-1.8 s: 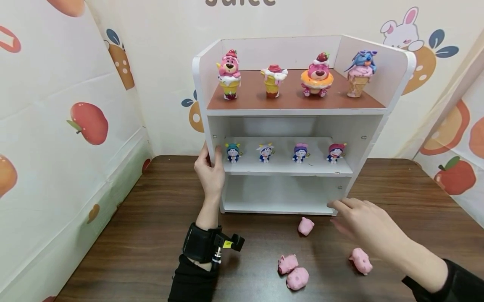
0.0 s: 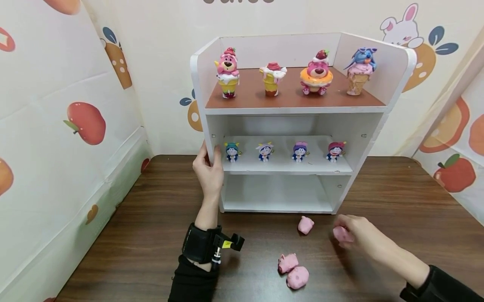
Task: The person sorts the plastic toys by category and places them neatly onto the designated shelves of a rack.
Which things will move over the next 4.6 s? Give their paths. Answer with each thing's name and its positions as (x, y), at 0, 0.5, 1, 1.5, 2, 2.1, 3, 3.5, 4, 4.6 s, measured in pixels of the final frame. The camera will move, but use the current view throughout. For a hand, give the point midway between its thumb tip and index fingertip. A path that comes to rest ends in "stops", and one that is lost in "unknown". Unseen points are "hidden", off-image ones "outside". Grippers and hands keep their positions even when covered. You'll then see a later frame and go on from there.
pink toy pig: (343, 235) (342, 236) (341, 237) (344, 237) (343, 240) (343, 242) (342, 246) (340, 247) (337, 241) (333, 233)

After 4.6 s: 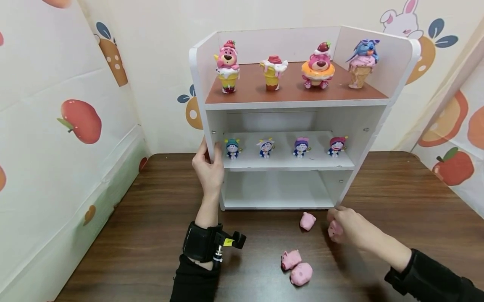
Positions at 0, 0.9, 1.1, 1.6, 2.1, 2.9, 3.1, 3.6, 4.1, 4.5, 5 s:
pink toy pig: (336, 229) (321, 195) hidden hidden hidden (323, 191) stops
right hand: (335, 231) (323, 199) (322, 197) (319, 195) (318, 199) (309, 225) (311, 227) (312, 227) (310, 230) (313, 234) (310, 230)

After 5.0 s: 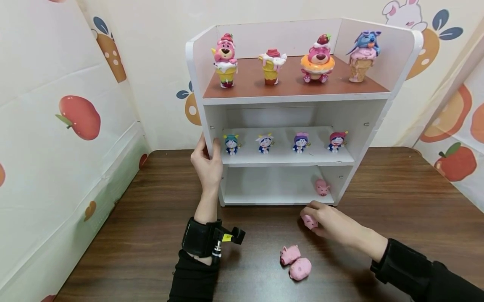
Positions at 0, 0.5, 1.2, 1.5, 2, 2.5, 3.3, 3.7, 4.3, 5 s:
pink toy pig: (309, 221) (300, 204) (295, 188) stops
pink toy pig: (290, 254) (290, 254) (290, 254) (290, 254) (290, 254) (290, 254) (286, 253) (287, 251) (287, 228) (291, 230)
right hand: (310, 226) (299, 208) (295, 195) (294, 193) (294, 196) (289, 228) (282, 257) (284, 258) (283, 237) (285, 234)

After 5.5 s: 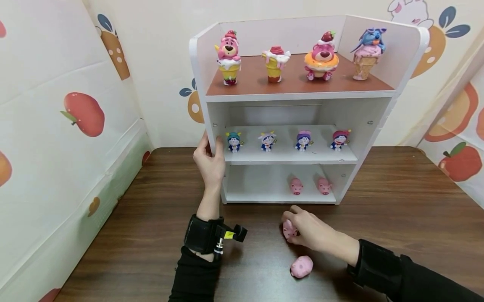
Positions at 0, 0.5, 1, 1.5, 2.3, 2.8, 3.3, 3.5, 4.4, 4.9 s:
pink toy pig: (289, 229) (276, 211) (269, 192) (266, 185) stops
pink toy pig: (302, 267) (302, 267) (302, 267) (302, 267) (302, 267) (302, 267) (302, 267) (302, 267) (301, 266) (307, 244)
right hand: (288, 233) (274, 214) (267, 195) (264, 188) (265, 187) (272, 203) (284, 239) (290, 253) (301, 271) (309, 250)

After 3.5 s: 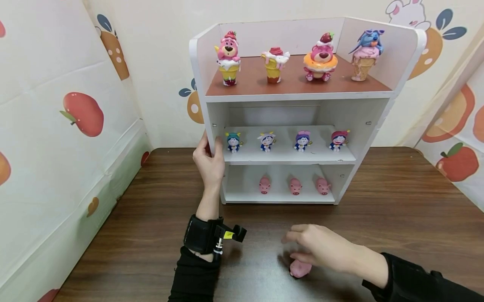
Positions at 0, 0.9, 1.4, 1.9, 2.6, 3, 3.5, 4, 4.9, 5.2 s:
pink toy pig: (300, 267) (300, 265) (306, 244) (305, 242) (303, 240) (300, 243) stops
right hand: (289, 252) (300, 271) (308, 250) (313, 233) (301, 246) (296, 251) (299, 240) (300, 243) (296, 245) (296, 248)

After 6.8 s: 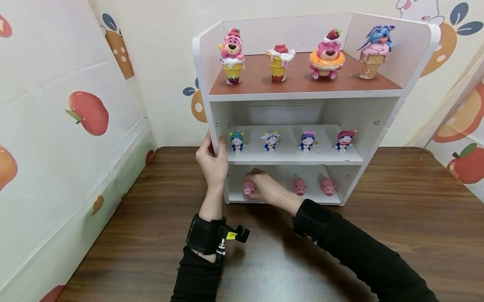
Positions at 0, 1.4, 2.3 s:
pink toy pig: (250, 188) (240, 186) (241, 185)
right hand: (246, 190) (234, 187) unknown

